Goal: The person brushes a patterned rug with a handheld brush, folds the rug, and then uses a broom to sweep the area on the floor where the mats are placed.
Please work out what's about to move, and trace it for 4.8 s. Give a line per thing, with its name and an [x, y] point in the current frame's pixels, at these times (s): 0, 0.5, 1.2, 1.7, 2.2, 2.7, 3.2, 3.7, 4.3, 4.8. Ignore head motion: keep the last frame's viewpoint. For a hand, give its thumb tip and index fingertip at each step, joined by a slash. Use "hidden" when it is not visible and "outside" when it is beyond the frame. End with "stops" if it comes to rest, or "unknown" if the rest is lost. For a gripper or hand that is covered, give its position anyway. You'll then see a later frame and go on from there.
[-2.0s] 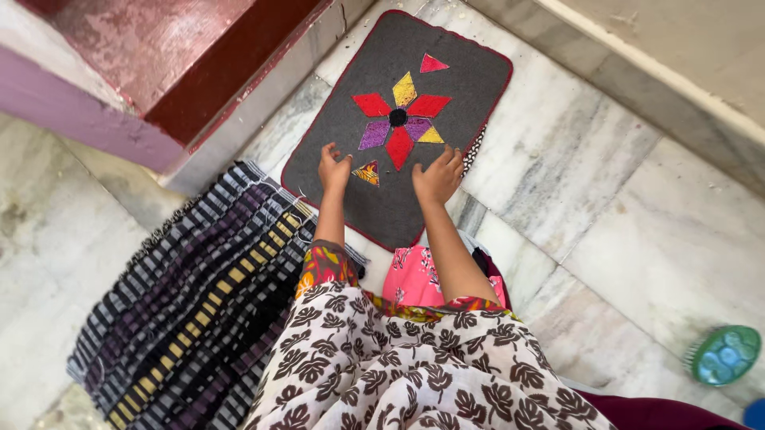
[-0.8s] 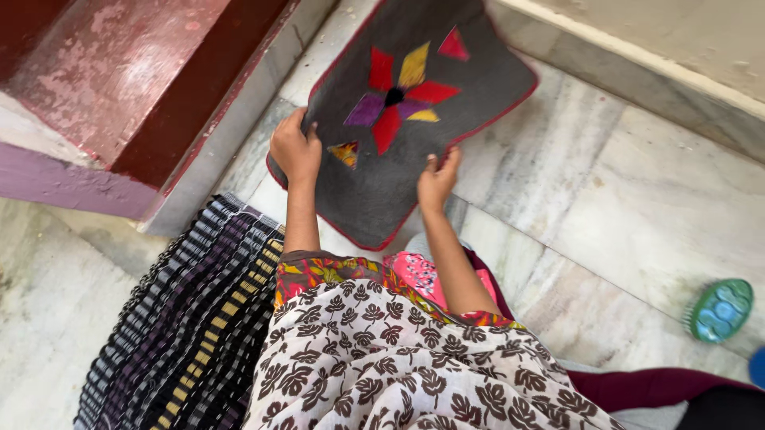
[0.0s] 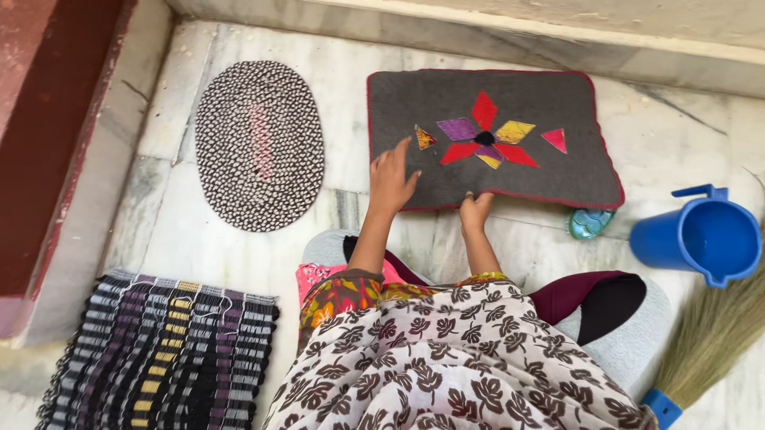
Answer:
grey mat with flower pattern and red trim: [486, 139] [457, 128] [375, 112] [373, 114] [406, 120] [455, 125] [465, 131] stops
grass broom with blue handle: [715, 334] [715, 334] [715, 334] [715, 334] [715, 334] [715, 334] [715, 334] [715, 334] [683, 312] [686, 343]
left hand: [423, 174]/[408, 135] [410, 204]/[422, 183] [411, 213]/[416, 196] [409, 216]/[415, 199] [410, 221]/[418, 183] [414, 222]/[407, 181] [410, 206]/[414, 185] [469, 219]/[468, 188] [750, 401]/[761, 371] [685, 369]/[671, 326]
right hand: [470, 189]/[484, 181] [449, 185]/[459, 163] [410, 186]/[414, 174] [401, 189]/[408, 166] [446, 160]/[450, 157] [484, 178]/[506, 164] [562, 195]/[573, 184] [690, 270]/[704, 260] [625, 355]/[688, 376] [643, 367]/[716, 394]

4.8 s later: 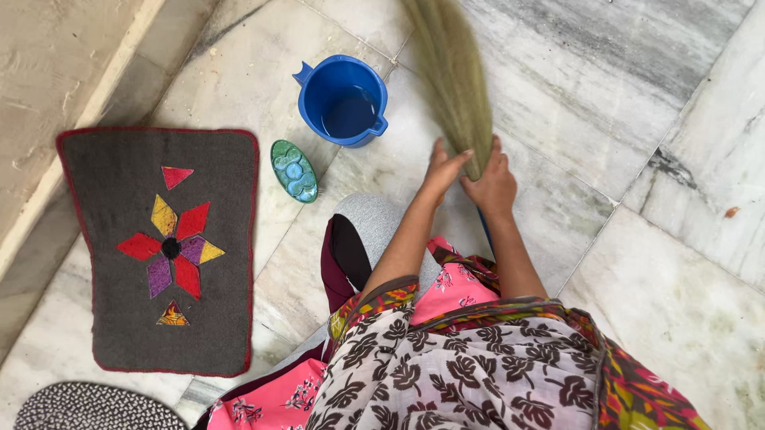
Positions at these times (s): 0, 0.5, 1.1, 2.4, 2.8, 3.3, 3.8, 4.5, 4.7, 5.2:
grey mat with flower pattern and red trim: [169, 248] [169, 248] [169, 248] [169, 248] [169, 248] [169, 248] [178, 281] [181, 269] [188, 265] [182, 269]
grass broom with blue handle: [467, 119] [414, 111] [258, 216] [277, 251] [279, 243] [284, 289] [259, 291] [262, 257] [275, 317] [262, 290]
left hand: [472, 149]/[442, 132] [426, 136]/[395, 119] [218, 266]/[216, 264] outside [216, 323]/[188, 331] [264, 330]/[242, 334] [229, 342]/[210, 355] [229, 346]/[211, 345] [233, 343]/[220, 348] [215, 334]/[207, 340]
right hand: [463, 180]/[499, 136] [427, 203]/[445, 141] [267, 286]/[203, 255] [287, 284]/[260, 259] [286, 287]/[250, 256] [307, 313]/[274, 295] [287, 325]/[273, 304] [281, 298]/[273, 283] [299, 335]/[285, 319] [294, 315]/[276, 299]

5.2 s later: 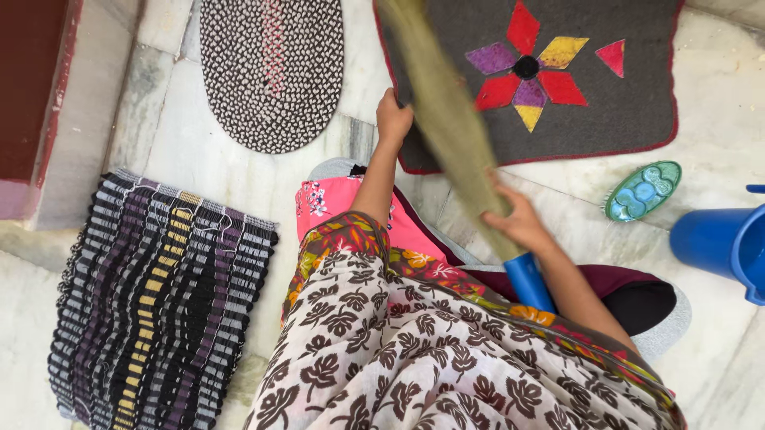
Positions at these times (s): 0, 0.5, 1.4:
grey mat with flower pattern and red trim: [526, 69] [525, 78] [503, 77]
grass broom with blue handle: [459, 137] [516, 132] [482, 133]
left hand: [410, 100]/[399, 90] [413, 107]/[408, 89] [382, 99]/[381, 74]
right hand: [485, 216]/[489, 184] [525, 192]/[540, 155] [497, 203]/[507, 177]

